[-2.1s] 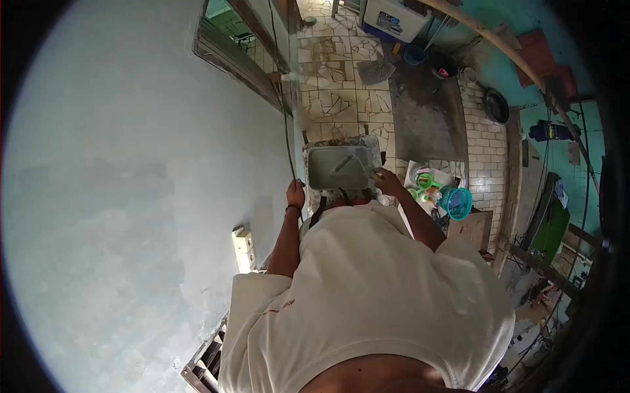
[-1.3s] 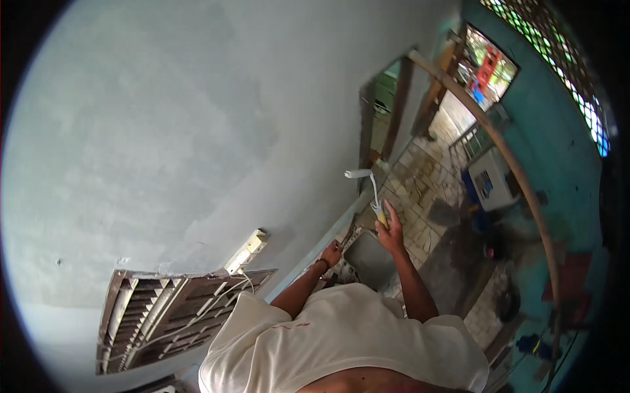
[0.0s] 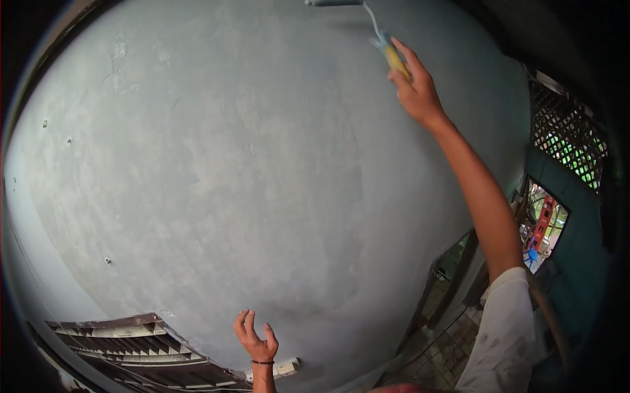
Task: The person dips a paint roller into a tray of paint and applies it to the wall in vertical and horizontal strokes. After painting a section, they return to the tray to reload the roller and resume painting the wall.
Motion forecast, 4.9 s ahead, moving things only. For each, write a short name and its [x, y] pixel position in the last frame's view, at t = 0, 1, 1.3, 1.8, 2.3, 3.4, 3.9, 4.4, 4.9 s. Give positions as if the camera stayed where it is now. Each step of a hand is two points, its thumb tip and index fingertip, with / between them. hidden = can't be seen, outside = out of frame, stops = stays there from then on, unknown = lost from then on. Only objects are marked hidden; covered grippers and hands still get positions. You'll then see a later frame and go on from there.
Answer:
small paint roller with yellow handle: [375, 28] outside [355, 3] [358, 12] hidden outside outside outside outside
left hand: [264, 325]/[252, 312] [340, 370]/[337, 362] [320, 336]/[319, 326] [248, 301]/[238, 280] [236, 320]/[226, 301] [235, 316]/[227, 296] [243, 319]/[235, 301] [236, 324]/[228, 307] [236, 330]/[227, 317]
right hand: [395, 71]/[391, 43] outside [374, 31]/[367, 6] [378, 40]/[372, 16] outside [379, 12]/outside outside outside [380, 11]/outside

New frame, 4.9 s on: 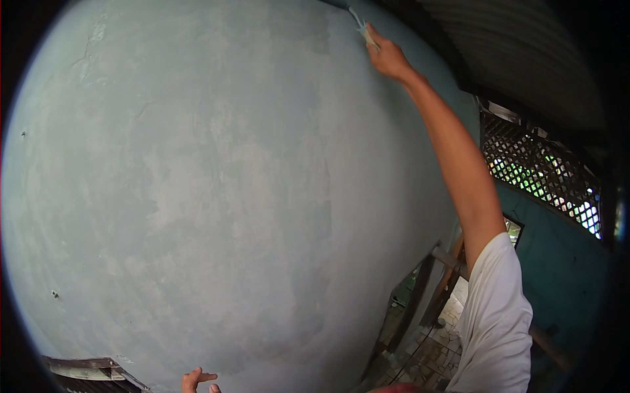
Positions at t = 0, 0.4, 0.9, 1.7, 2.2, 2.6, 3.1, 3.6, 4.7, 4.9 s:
small paint roller with yellow handle: [356, 19] [355, 7] [360, 43] [362, 26] [369, 61] [368, 75] [373, 92] [371, 119] [368, 149] [359, 92]
left hand: [213, 383]/[199, 369] [217, 382]/[204, 368] [220, 381]/[207, 366] [255, 367]/[246, 351] [256, 364]/[248, 350] [274, 367]/[267, 353] [288, 368]/[283, 353] [288, 371]/[286, 356] stops
right hand: [368, 44]/[368, 22] [358, 12]/[359, 7] [376, 76]/[374, 49] [377, 48]/[374, 27] [391, 90]/[385, 65] [386, 108]/[382, 80] [398, 123]/[391, 95] [395, 160]/[390, 130] [394, 190]/[387, 158] [382, 124]/[376, 94]

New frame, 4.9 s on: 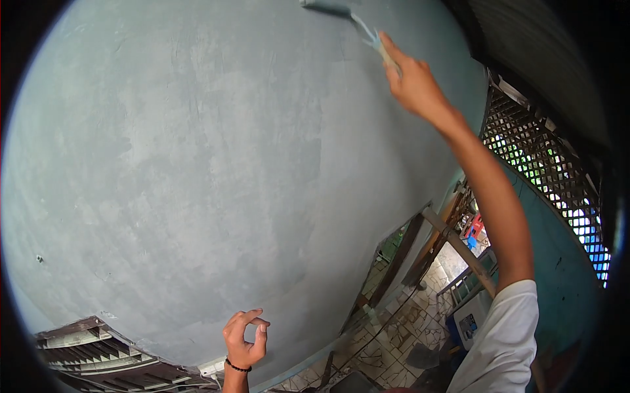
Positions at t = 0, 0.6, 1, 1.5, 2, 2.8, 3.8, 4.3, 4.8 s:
small paint roller with yellow handle: [363, 28] [371, 116] [374, 21] [374, 124] [385, 16] [384, 57] [367, 117] [360, 152] [348, 197]
left hand: [262, 325]/[260, 313] [255, 328]/[253, 316] [262, 325]/[259, 314] [263, 324]/[260, 313] [259, 327]/[255, 315] [279, 327]/[277, 314] [293, 329]/[292, 316] [282, 335]/[281, 321] [283, 336]/[282, 324]
right hand: [387, 64]/[382, 33] [390, 159]/[390, 127] [393, 57]/[392, 28] [395, 166]/[394, 132] [401, 49]/[401, 22] [394, 99]/[398, 68] [378, 165]/[382, 130] [375, 197]/[376, 165] [357, 240]/[361, 212]

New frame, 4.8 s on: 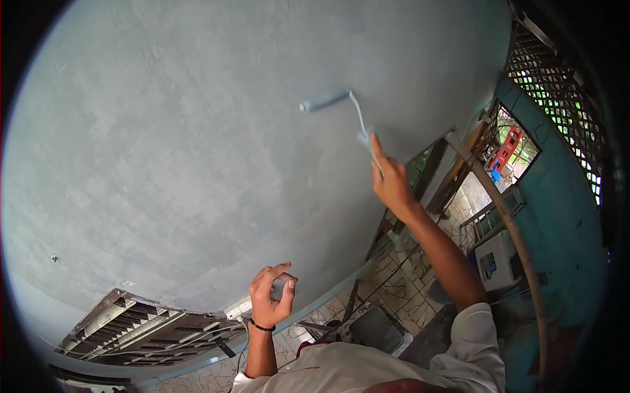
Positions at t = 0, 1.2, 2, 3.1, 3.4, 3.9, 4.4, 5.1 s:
small paint roller with yellow handle: [359, 114] [361, 7] [378, 21] [387, 98] [388, 37] [379, 141] [387, 105] [385, 14]
left hand: [291, 281]/[288, 267] [289, 280]/[286, 269] [284, 278]/[282, 268] [278, 278]/[275, 266] [282, 279]/[279, 268] [274, 286]/[272, 274] [280, 283]/[277, 272] [285, 281]/[284, 269]
right hand: [373, 164]/[375, 131] [380, 64]/[381, 23] [392, 76]/[397, 39] [402, 142]/[404, 111] [407, 87]/[407, 50] [394, 183]/[393, 156] [400, 148]/[400, 118] [403, 62]/[403, 23]

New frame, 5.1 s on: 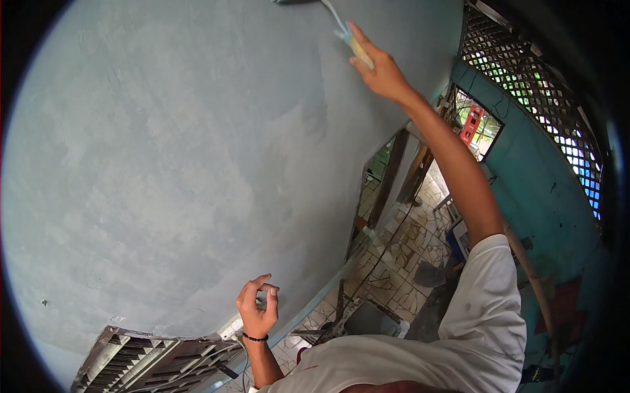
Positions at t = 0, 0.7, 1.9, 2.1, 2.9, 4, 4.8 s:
small paint roller with yellow handle: [336, 18] [337, 24] [335, 176] [335, 163] [328, 151] [313, 147] [315, 175]
left hand: [272, 289]/[269, 278] [275, 286]/[272, 276] [280, 282]/[277, 274] [288, 282]/[286, 272] [276, 296]/[273, 286] [283, 294]/[281, 284] [280, 295]/[279, 286]
right hand: [355, 61]/[353, 24] [356, 76]/[353, 41] [353, 207]/[347, 183] [352, 193]/[347, 168] [343, 187]/[340, 161] [329, 187]/[327, 160] [329, 208]/[328, 184]

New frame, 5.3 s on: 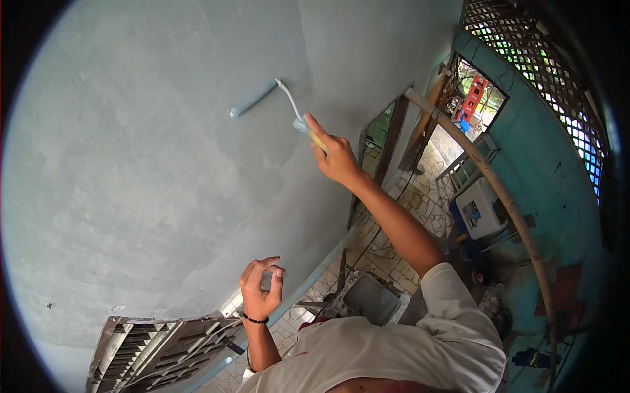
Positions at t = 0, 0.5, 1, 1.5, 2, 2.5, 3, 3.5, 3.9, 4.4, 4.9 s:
small paint roller with yellow handle: [291, 100] [308, 172] [308, 168] [298, 133] [312, 141] [309, 165] [310, 160] [310, 171] [302, 129] [310, 160] [311, 179]
left hand: [278, 270]/[277, 260] [266, 276]/[264, 266] [270, 274]/[267, 263] [277, 276]/[273, 265] [267, 281]/[261, 270] [266, 277]/[262, 265] [272, 276]/[270, 264] [272, 276]/[268, 265] [275, 277]/[272, 266] [278, 275]/[275, 266] [273, 279]/[269, 270]
right hand: [315, 148]/[310, 115] [327, 200]/[320, 181] [326, 196]/[319, 177] [319, 172]/[314, 147] [323, 180]/[323, 155] [325, 200]/[322, 178] [325, 193]/[322, 172] [328, 203]/[322, 182] [313, 169]/[314, 143] [330, 190]/[324, 170] [331, 207]/[324, 188]

